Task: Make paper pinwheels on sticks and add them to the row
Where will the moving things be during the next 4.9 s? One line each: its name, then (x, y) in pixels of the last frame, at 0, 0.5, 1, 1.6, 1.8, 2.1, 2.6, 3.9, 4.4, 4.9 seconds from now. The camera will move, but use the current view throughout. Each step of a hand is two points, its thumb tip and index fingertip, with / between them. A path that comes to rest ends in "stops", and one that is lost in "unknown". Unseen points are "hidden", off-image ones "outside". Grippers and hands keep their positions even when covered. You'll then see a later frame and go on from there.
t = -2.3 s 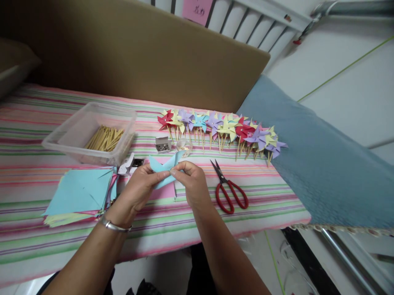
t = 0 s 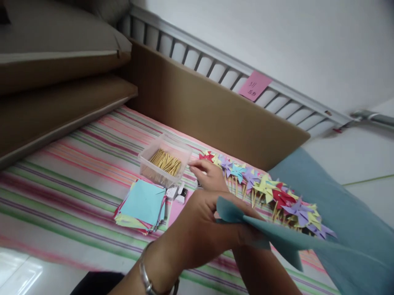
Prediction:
light blue paper pinwheel: (277, 234) (225, 207) (246, 213) (217, 191) (216, 193) (214, 197) (211, 192) (212, 191) (212, 191) (231, 223)
thin wooden stick: hidden hidden hidden (239, 211) (244, 215) (245, 218) (240, 218) (224, 220) (232, 222) (244, 225)
left hand: (269, 237)/(270, 225) (228, 224)/(230, 200) (239, 215)/(237, 209) (222, 195)/(215, 196) (220, 196)/(213, 194) (218, 200)/(211, 198) (215, 194)/(209, 193) (216, 194)/(211, 189) (217, 194)/(212, 187) (234, 225)/(233, 222)

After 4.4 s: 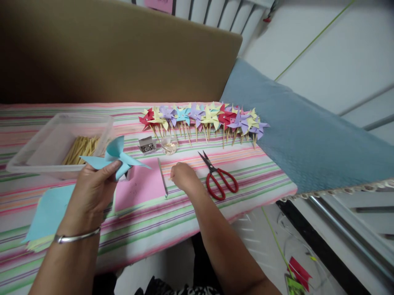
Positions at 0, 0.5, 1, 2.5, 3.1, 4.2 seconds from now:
light blue paper pinwheel: (117, 160) (154, 178) (158, 179) (154, 179) stops
left hand: (123, 160)/(118, 154) (156, 178)/(155, 176) (151, 176)/(154, 173) (147, 173)/(149, 172) stops
right hand: (176, 176)/(172, 179) (162, 162)/(164, 164) (154, 170)/(155, 168) stops

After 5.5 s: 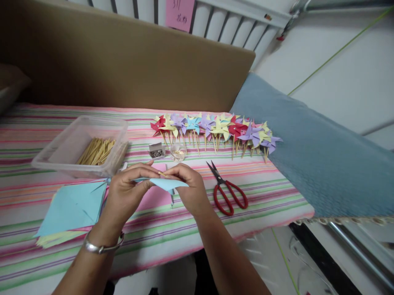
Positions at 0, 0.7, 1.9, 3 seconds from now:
light blue paper pinwheel: (165, 184) (165, 183) (163, 181) (146, 167)
left hand: (159, 177)/(161, 178) (159, 178)/(161, 179) (158, 177)/(157, 178) (143, 168)/(137, 166)
right hand: (165, 177)/(162, 178) (166, 177)/(161, 178) (168, 178)/(160, 177) (160, 183)/(158, 183)

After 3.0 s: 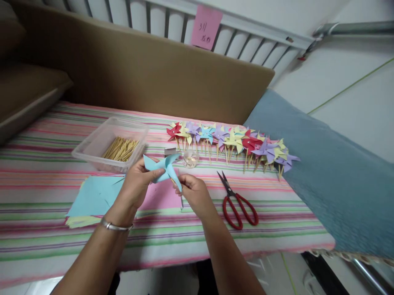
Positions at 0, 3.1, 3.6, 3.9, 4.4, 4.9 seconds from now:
light blue paper pinwheel: (166, 168) (300, 161) (300, 161) (307, 163) (300, 166) (300, 166)
thin wooden stick: hidden (290, 173) (290, 175) (296, 178) (301, 183) (301, 183)
right hand: (177, 185)/(174, 185) (286, 176)/(287, 176) (288, 177)/(290, 176) (294, 184)/(295, 183) (288, 212)/(282, 210) (187, 198)/(184, 191)

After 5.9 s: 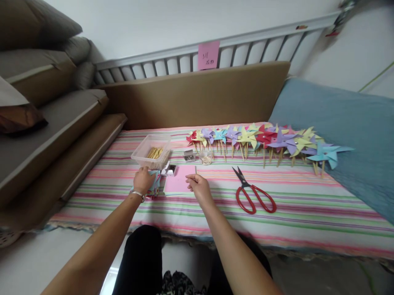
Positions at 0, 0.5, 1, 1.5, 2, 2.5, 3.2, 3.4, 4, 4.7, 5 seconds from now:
light blue slit paper square: (154, 179) (153, 177) (152, 176) (152, 175) (152, 176) (151, 176) (151, 177) (146, 178) (126, 159) (184, 163) (185, 159)
left hand: (153, 174)/(149, 169) (149, 172)/(148, 170) (149, 172)/(148, 171) (148, 171)/(148, 171) (149, 170)/(148, 171) (148, 170)/(148, 170) (145, 171)/(145, 173) (139, 170)/(141, 170) (123, 161)/(122, 160) (174, 155)/(182, 157) (180, 160)/(181, 161)
right hand: (189, 180)/(186, 177) (189, 181)/(186, 179) (190, 181)/(187, 179) (190, 181)/(187, 179) (190, 181)/(188, 180) (191, 182)/(188, 180) (191, 182)/(188, 180) (191, 182)/(188, 180) (191, 182)/(188, 180) (190, 161)/(190, 162) (190, 158)/(190, 158)

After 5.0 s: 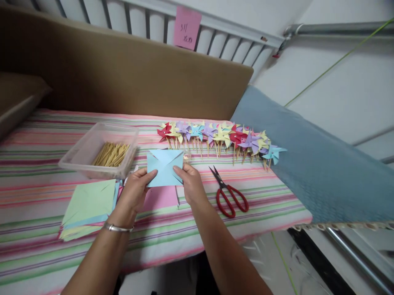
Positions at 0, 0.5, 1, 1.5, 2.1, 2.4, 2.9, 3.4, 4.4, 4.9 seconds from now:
light blue slit paper square: (165, 167) (163, 171) (165, 172) (160, 179) (146, 168) (146, 167) (151, 168) (149, 168) (159, 172) (160, 172)
left hand: (159, 170)/(158, 169) (158, 175)/(156, 169) (159, 176)/(159, 169) (160, 174)/(161, 171) (147, 165)/(143, 162) (145, 165)/(141, 161) (151, 168)/(148, 164) (150, 168)/(148, 167) (164, 174)/(161, 172) (164, 175)/(163, 172)
right hand: (174, 167)/(172, 165) (170, 176)/(171, 169) (173, 173)/(173, 165) (168, 178)/(167, 171) (171, 171)/(170, 168) (170, 173)/(170, 167) (157, 186)/(149, 182) (156, 187)/(148, 184) (164, 178)/(163, 182) (166, 178)/(167, 181)

